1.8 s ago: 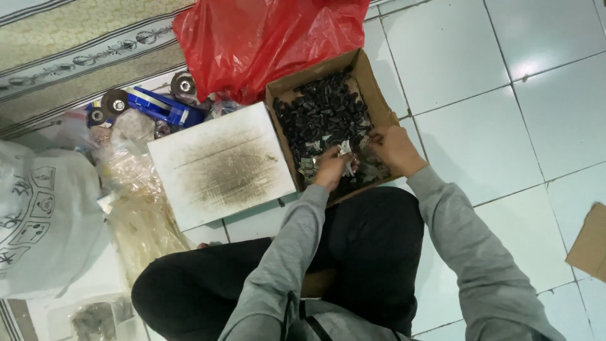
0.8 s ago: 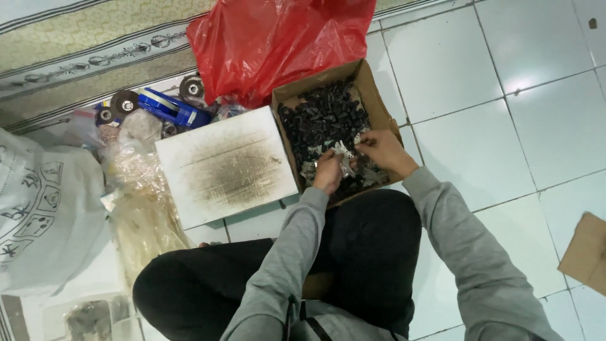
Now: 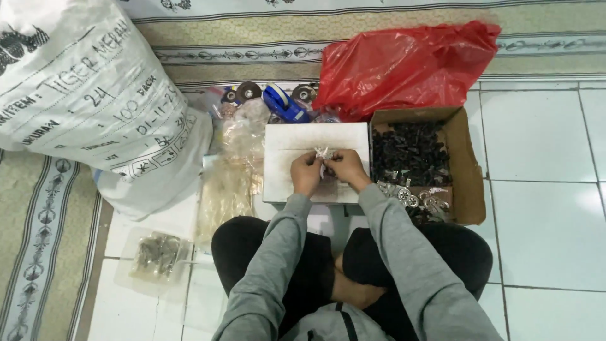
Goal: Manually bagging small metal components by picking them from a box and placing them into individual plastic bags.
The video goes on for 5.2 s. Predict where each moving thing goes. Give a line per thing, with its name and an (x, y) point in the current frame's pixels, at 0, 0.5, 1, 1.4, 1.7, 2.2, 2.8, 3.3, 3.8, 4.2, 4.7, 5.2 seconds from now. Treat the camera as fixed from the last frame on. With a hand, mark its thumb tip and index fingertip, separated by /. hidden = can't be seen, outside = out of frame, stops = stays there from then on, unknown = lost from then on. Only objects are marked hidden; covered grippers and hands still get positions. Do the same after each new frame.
bunch of flat silver metal pieces: hidden hidden hidden hidden hidden (430, 198) (429, 192) (421, 187) (421, 187) (434, 194) (414, 189) (413, 192)
left hand: (321, 157)/(316, 153) (315, 173)/(311, 154) (351, 184)/(353, 171) (423, 197)/(425, 195) (425, 193)/(426, 191) (429, 194)/(433, 192) (433, 198)/(434, 194) (421, 190)/(423, 188) (420, 189)/(421, 188) (433, 193)/(431, 193) (417, 191)/(417, 188) (412, 189)/(410, 188)
right hand: (326, 163)/(329, 162) (331, 167)/(332, 156) (439, 187)/(440, 178) (447, 211)/(449, 201) (444, 210)/(444, 210) (442, 196)/(441, 196) (439, 191)/(446, 193) (451, 209)/(452, 215) (448, 208)/(452, 215) (433, 199)/(437, 192) (455, 210)/(453, 200) (446, 212)/(445, 204)

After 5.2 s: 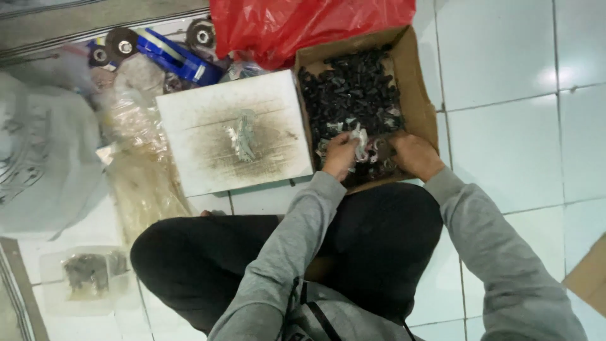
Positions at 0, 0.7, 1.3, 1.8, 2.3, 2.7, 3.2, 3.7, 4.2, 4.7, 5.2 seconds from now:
bunch of flat silver metal pieces: (359, 139) (292, 130) (244, 127) (242, 139) (241, 142) hidden hidden hidden hidden hidden hidden
left hand: (357, 137)/(355, 134) (287, 135)/(288, 124) (234, 139)/(231, 126) (223, 146)/(217, 129) (230, 151)/(210, 131) (277, 164)/(277, 152) (352, 132)/(356, 124) (390, 153)/(391, 151) (406, 147)/(405, 150) (348, 136)/(349, 137) (370, 144)/(371, 147)
right hand: (395, 158)/(394, 148) (300, 129)/(301, 118) (253, 135)/(258, 122) (256, 131)/(256, 118) (256, 145)/(253, 115) (400, 132)/(425, 117) (394, 142)/(390, 134) (412, 138)/(411, 134) (432, 146)/(431, 138) (412, 149)/(412, 142) (399, 144)/(397, 138)

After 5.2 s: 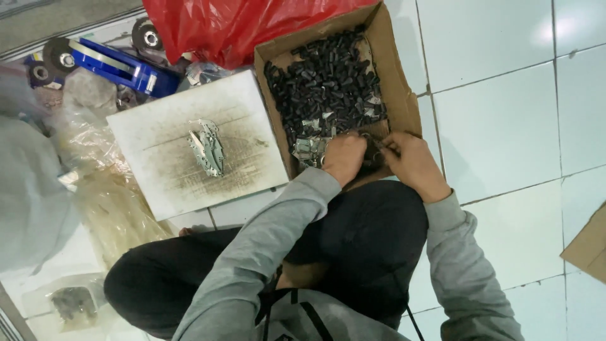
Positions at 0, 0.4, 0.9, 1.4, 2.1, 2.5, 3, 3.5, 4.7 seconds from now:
bunch of flat silver metal pieces: (207, 148) (207, 148) (207, 148) (207, 148) (207, 148) (207, 148) (207, 148) (207, 148) (219, 156)
small bunch of silver metal pieces: hidden hidden hidden (368, 136) (359, 128) (334, 131) (333, 131) (298, 136) (215, 160)
left hand: (355, 146)/(356, 148) (356, 146)/(358, 146) (362, 149)/(366, 149) (370, 139)/(371, 136) (360, 125)/(358, 118) (333, 132)/(333, 123) (331, 134)/(330, 126) (299, 139)/(297, 133) (204, 166)/(201, 157)
right hand: (384, 149)/(382, 141) (385, 151)/(383, 143) (394, 145)/(394, 137) (392, 144)/(396, 138) (382, 155)/(383, 145) (381, 149)/(383, 144) (385, 147)/(386, 140) (302, 146)/(302, 137) (231, 168)/(225, 154)

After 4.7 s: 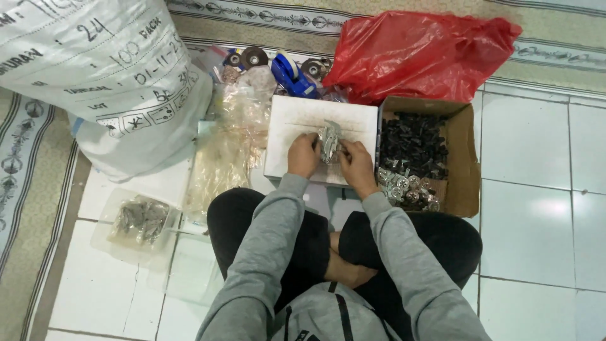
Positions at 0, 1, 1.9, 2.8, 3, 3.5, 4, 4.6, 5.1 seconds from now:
small clear plastic bag: hidden hidden (232, 118) (197, 144) (228, 168) (309, 208) (336, 228) (339, 249) (337, 229)
left hand: (319, 142)/(317, 137) (313, 141)/(312, 137) (233, 112)/(224, 104) (190, 144)/(189, 143) (213, 165)/(213, 167) (274, 195)/(272, 188) (339, 252)/(339, 246) (337, 260)/(338, 255) (327, 236)/(327, 233)
right hand: (339, 151)/(339, 140) (328, 156)/(333, 153) (337, 152)/(336, 153) (357, 167)/(353, 164) (331, 186)/(327, 177) (348, 200)/(349, 188) (346, 228)/(354, 210) (340, 234)/(351, 224) (332, 242)/(336, 233)

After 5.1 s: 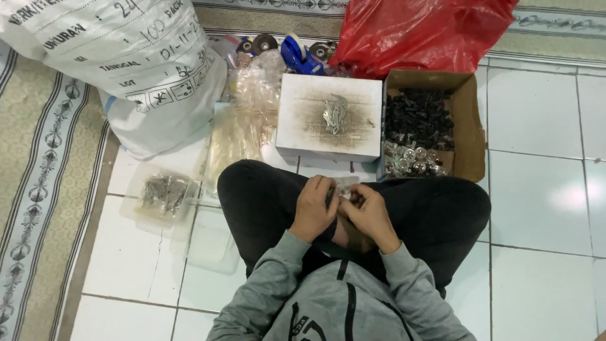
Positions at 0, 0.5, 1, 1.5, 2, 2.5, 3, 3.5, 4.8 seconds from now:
right hand: (339, 201)/(343, 194) (341, 193)/(339, 185) (352, 197)/(349, 193) (355, 188)/(357, 184) (353, 188)/(351, 180) (349, 196)/(341, 182) (361, 187)/(364, 180) (356, 184)/(352, 175) (350, 189)/(356, 170)

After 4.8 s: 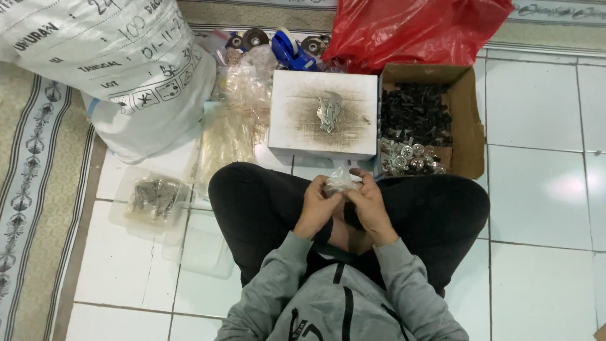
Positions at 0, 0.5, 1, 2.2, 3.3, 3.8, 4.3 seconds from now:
small clear plastic bag: (340, 180) (341, 164) (330, 110) (315, 107) (320, 105) (318, 100) (314, 102)
left hand: (342, 194)/(337, 185) (334, 169)/(334, 157) (311, 109)/(315, 100) (301, 104)/(300, 96) (314, 108)/(315, 96) (307, 103)/(308, 91) (301, 103)/(302, 92)
right hand: (345, 192)/(351, 172) (353, 166)/(353, 141) (347, 118)/(354, 110) (330, 116)/(338, 110) (323, 110)/(334, 96) (328, 86)/(328, 83) (321, 122)/(336, 115)

